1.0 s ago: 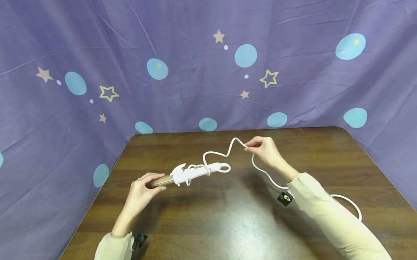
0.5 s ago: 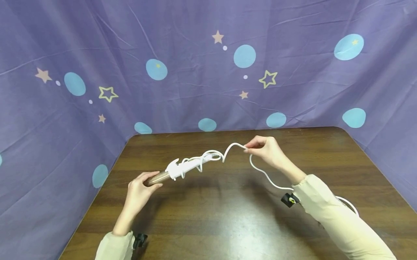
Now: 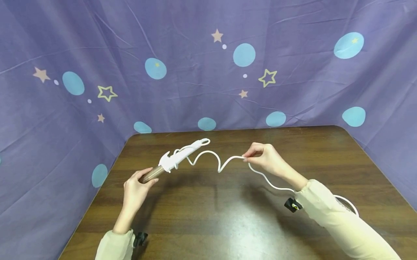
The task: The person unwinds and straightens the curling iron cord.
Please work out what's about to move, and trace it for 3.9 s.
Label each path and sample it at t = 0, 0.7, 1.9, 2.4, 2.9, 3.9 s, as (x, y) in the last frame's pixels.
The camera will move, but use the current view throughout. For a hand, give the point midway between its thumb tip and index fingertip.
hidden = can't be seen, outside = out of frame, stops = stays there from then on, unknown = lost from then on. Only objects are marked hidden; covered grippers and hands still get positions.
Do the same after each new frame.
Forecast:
white curling iron with gold barrel: (173, 160) (169, 158) (170, 161) (171, 162) (174, 162) (183, 160)
white power cord with plug: (250, 165) (245, 180) (248, 182) (249, 167) (254, 170) (256, 172)
left hand: (150, 174) (146, 173) (147, 174) (148, 175) (152, 174) (159, 170)
right hand: (239, 159) (240, 182) (241, 183) (243, 168) (240, 163) (210, 163)

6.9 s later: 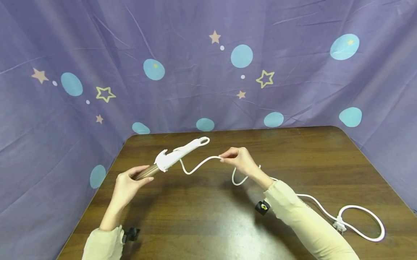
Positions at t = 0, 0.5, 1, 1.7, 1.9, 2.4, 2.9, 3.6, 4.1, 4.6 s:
white curling iron with gold barrel: (169, 159) (174, 185) (167, 187) (153, 163) (154, 161) (157, 163) stops
white power cord with plug: (246, 178) (248, 178) (250, 176) (249, 182) (249, 186) (256, 175) (257, 172) stops
left hand: (146, 172) (148, 188) (142, 190) (132, 176) (133, 174) (138, 175) (140, 177) (137, 168) (172, 162) (197, 173)
right hand: (215, 158) (220, 152) (224, 148) (219, 164) (217, 172) (218, 179) (221, 177) (265, 172) (298, 189) (311, 201)

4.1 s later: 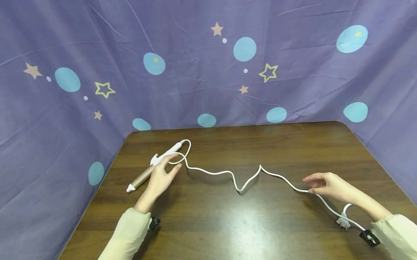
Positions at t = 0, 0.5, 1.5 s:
white power cord with plug: (260, 168) (260, 167) (253, 162)
left hand: (174, 160) (199, 171) (196, 177)
right hand: (303, 186) (316, 198) (308, 174)

